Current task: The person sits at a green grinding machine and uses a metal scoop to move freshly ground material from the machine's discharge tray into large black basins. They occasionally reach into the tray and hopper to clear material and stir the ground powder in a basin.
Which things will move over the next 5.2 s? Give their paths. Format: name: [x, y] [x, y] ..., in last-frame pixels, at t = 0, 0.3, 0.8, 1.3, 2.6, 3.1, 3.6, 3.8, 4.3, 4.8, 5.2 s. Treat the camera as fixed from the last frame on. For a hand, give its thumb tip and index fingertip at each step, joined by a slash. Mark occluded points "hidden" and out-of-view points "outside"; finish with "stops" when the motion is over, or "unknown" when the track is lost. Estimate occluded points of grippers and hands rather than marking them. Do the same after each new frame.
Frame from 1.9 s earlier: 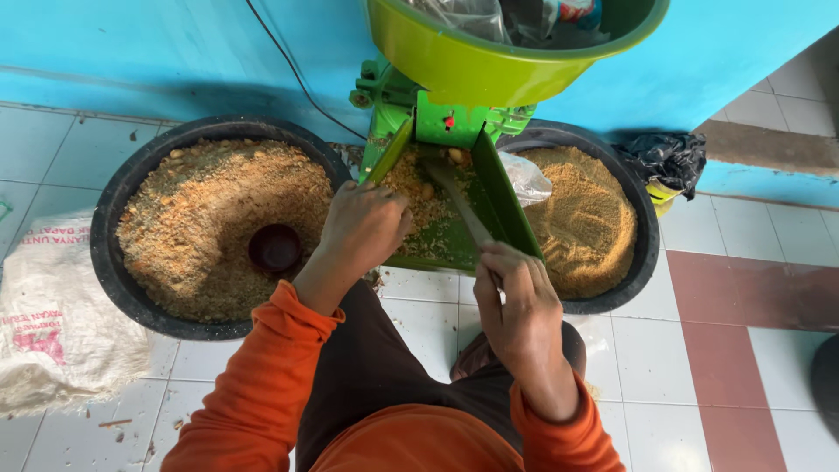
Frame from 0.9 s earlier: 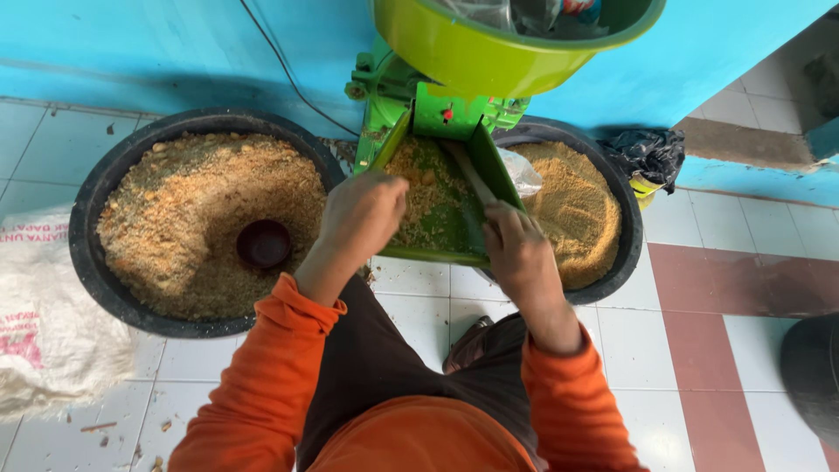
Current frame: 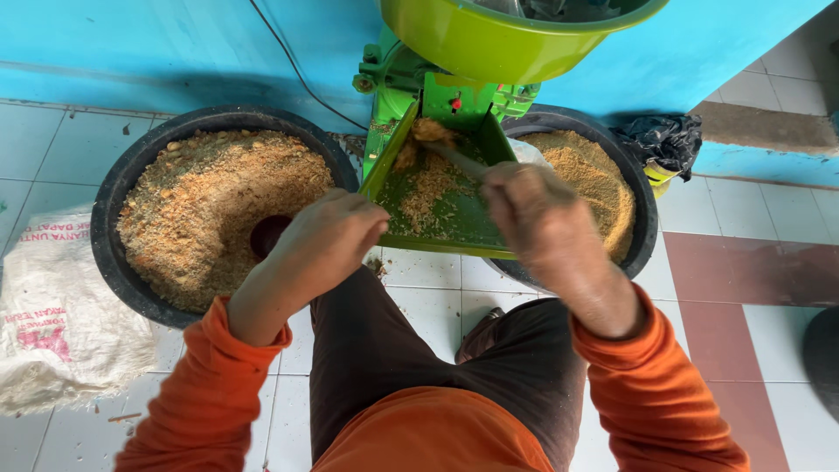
wooden spatula: [476, 169] [524, 223] [538, 191] [473, 185] [501, 178] [534, 195] [392, 88] [369, 67] [385, 64] [383, 83] [394, 93]
left hand: [381, 228]/[376, 227] [404, 227]/[379, 230] [418, 200]/[408, 199] [419, 202]/[416, 190] [415, 180]/[422, 164] [484, 195]/[481, 180] [410, 124]/[410, 120] [394, 107]/[397, 97] [406, 124]/[410, 106] [401, 129]/[405, 119] [407, 140]/[411, 133]
right hand: [488, 195]/[497, 183] [574, 253]/[587, 242] [565, 220]/[579, 214] [479, 211]/[489, 208] [545, 212]/[549, 205] [574, 201]/[602, 192] [491, 232]/[440, 234] [421, 225]/[395, 242] [409, 225]/[378, 219] [447, 242]/[420, 233] [462, 222]/[503, 240]

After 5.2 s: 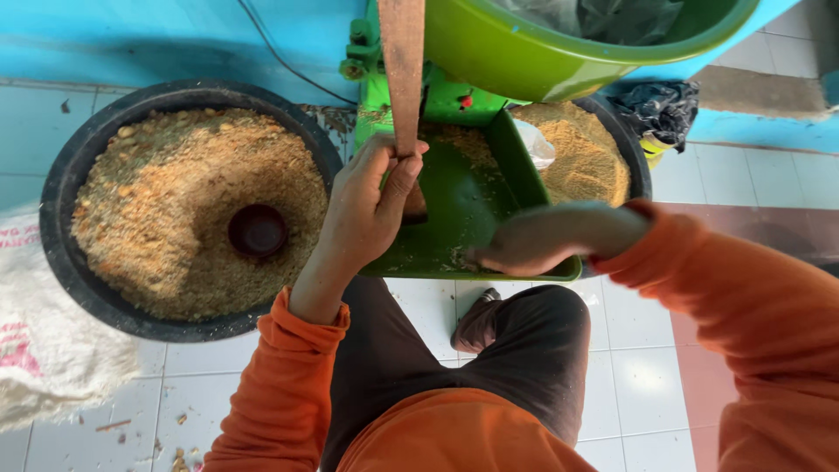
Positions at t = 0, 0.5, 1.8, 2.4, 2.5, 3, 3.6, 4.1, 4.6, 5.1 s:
wooden spatula: [405, 111] [405, 118] [622, 189] [494, 128] [494, 128] [494, 128] hidden hidden hidden hidden
small dark maroon scoop bowl: [257, 231] [257, 231] [257, 231] [257, 231] [257, 231] [257, 231] [257, 231] [232, 240] [217, 200] [254, 237]
left hand: [418, 160]/[419, 148] [417, 161]/[422, 153] [474, 197]/[465, 173] [466, 179]/[453, 181] [468, 178]/[454, 178] [435, 280]/[415, 255] [297, 282]/[261, 264] [288, 272]/[256, 262] [296, 277]/[263, 265] [299, 277]/[270, 264]
right hand: [470, 231]/[513, 248] [455, 187]/[453, 177] [653, 160]/[662, 156] [557, 137]/[547, 130] [561, 153]/[534, 142] [475, 257]/[470, 262] [263, 229]/[283, 203] [225, 233]/[248, 211] [229, 223]/[190, 187] [267, 250]/[234, 218]

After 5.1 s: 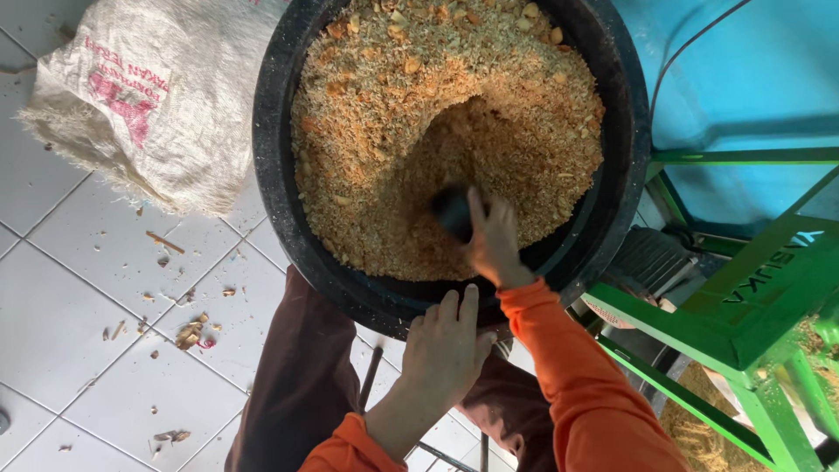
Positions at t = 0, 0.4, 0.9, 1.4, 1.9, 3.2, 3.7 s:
small dark maroon scoop bowl: [458, 212] [452, 189] [473, 135] [442, 236] [472, 201] [492, 186] [491, 153]
right hand: [452, 232]/[461, 178] [436, 207]/[421, 163] [469, 169]/[432, 134] [454, 251]/[436, 200] [461, 221]/[457, 170] [494, 200]/[466, 150] [486, 182]/[488, 121]

